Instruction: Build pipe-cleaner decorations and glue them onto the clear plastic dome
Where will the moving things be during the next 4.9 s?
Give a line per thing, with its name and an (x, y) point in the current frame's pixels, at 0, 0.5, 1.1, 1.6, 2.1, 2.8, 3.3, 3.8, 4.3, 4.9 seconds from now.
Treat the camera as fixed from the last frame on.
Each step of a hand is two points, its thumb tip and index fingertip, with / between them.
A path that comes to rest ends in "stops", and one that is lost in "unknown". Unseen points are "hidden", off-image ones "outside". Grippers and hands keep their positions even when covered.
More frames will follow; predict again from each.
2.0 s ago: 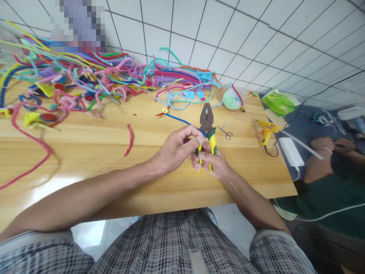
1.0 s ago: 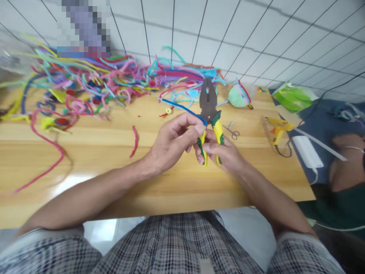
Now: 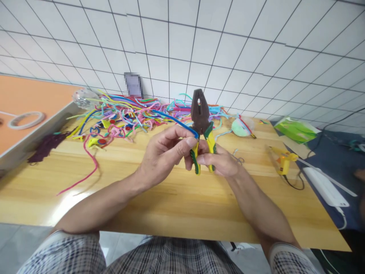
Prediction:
yellow and green pliers: (202, 129) (200, 129) (201, 129) (200, 129) (200, 130) (199, 134) (201, 152) stops
dark blue pipe cleaner: (180, 123) (180, 121) (180, 121) (180, 122) (180, 121) (173, 110) (191, 123) (195, 131) (198, 136) (200, 140)
left hand: (207, 141)/(192, 145) (207, 139)/(190, 143) (206, 138)/(190, 143) (202, 136)/(190, 142) (202, 136)/(190, 140) (178, 112)/(172, 119) (195, 130)/(187, 133) (201, 135)/(189, 135) (204, 139)/(191, 140) (207, 144)/(192, 144)
right hand: (194, 162)/(188, 158) (191, 158)/(186, 160) (191, 157)/(191, 158) (190, 154)/(190, 156) (189, 155)/(185, 157) (193, 155)/(184, 150) (200, 172)/(193, 168) stops

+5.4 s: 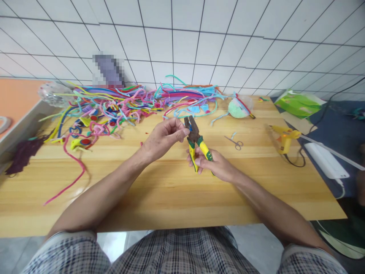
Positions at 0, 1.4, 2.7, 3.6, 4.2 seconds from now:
left hand: (198, 133)/(182, 135) (193, 135)/(187, 138) (192, 133)/(188, 133) stops
right hand: (192, 163)/(187, 157) (191, 164)/(190, 164) (190, 163)/(190, 159) stops

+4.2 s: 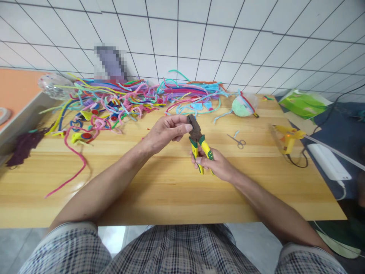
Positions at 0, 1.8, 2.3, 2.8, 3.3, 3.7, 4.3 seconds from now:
yellow and green pliers: (197, 139) (202, 141) (206, 140) (209, 139) (215, 134) (215, 133) (268, 150)
dark blue pipe cleaner: hidden (203, 126) (207, 125) (213, 124) (212, 118) (207, 116) (214, 125)
left hand: (197, 128)/(191, 131) (219, 153)/(209, 143) (219, 151)/(209, 145) (221, 151)/(211, 145) (206, 122)/(204, 125) (206, 118)/(198, 129) (206, 123)/(199, 127)
right hand: (193, 161)/(192, 157) (194, 152)/(198, 149) unknown

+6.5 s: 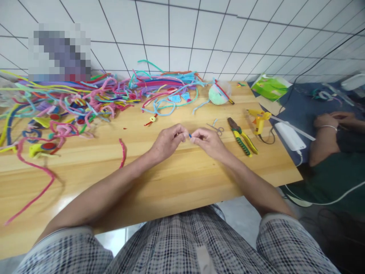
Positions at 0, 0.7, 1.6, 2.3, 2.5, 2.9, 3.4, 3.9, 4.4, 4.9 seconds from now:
dark blue pipe cleaner: (189, 136) (179, 124) (177, 139) (177, 139) (180, 135) (178, 133) (181, 128) (182, 130) (181, 129) (189, 138)
dark blue pipe cleaner piece: hidden (205, 123) (211, 146) (213, 144) (216, 138) (211, 113) (204, 124) stops
decorated clear plastic dome: (220, 93) (220, 93) (220, 93) (220, 93) (220, 93) (220, 93) (220, 93) (220, 93) (220, 87) (177, 114)
left hand: (185, 135)/(186, 139) (177, 126)/(177, 130) (194, 142)/(183, 154) (184, 134)/(178, 143) (179, 130)/(176, 134) (174, 131)/(173, 130) (172, 127)/(173, 130) (174, 130)/(175, 132) (178, 130)/(176, 127) (169, 107)/(177, 105)
right hand: (191, 138)/(193, 141) (206, 123)/(201, 124) unknown

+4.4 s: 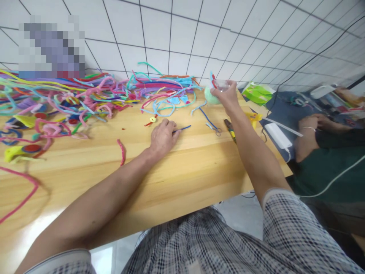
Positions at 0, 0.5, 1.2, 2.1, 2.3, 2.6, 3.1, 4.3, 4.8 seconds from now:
yellow and green pliers: (230, 129) (235, 125) (242, 118) (178, 140) (177, 125) stops
dark blue pipe cleaner: (183, 129) (190, 138) (199, 150) stops
decorated clear plastic dome: (217, 91) (181, 113) (183, 115) (187, 121) (189, 121) (170, 98) (202, 108) (213, 107) (227, 100)
left hand: (178, 130)/(176, 128) (175, 105)/(179, 105) (174, 106)/(182, 107) (182, 113)/(181, 112) (185, 115)/(184, 115) (164, 93)/(162, 93) (186, 107)/(187, 104) (171, 109)/(170, 109) (179, 95)/(172, 95)
right hand: (210, 91)/(221, 79) (204, 135)/(203, 125) (247, 124)/(250, 131) (185, 132)/(187, 129) (187, 132)/(189, 129) (194, 126)/(196, 130) (206, 108)/(198, 104) (223, 106)/(208, 106) (241, 97)/(221, 100)

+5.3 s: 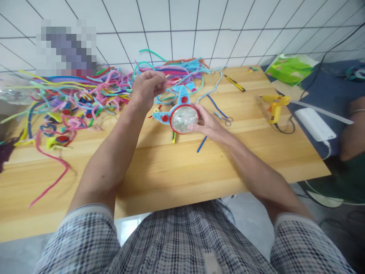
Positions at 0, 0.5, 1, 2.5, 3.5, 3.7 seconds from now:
left hand: (169, 76)/(163, 79) (163, 74)/(157, 81) (161, 60)/(154, 63) (174, 61)/(164, 69) (216, 109)/(207, 120) (246, 157)/(239, 143)
right hand: (186, 127)/(185, 105) (185, 128)/(190, 109) (185, 125)/(192, 112) (198, 121)/(203, 114) (327, 124)/(318, 136) (262, 166)/(264, 175)

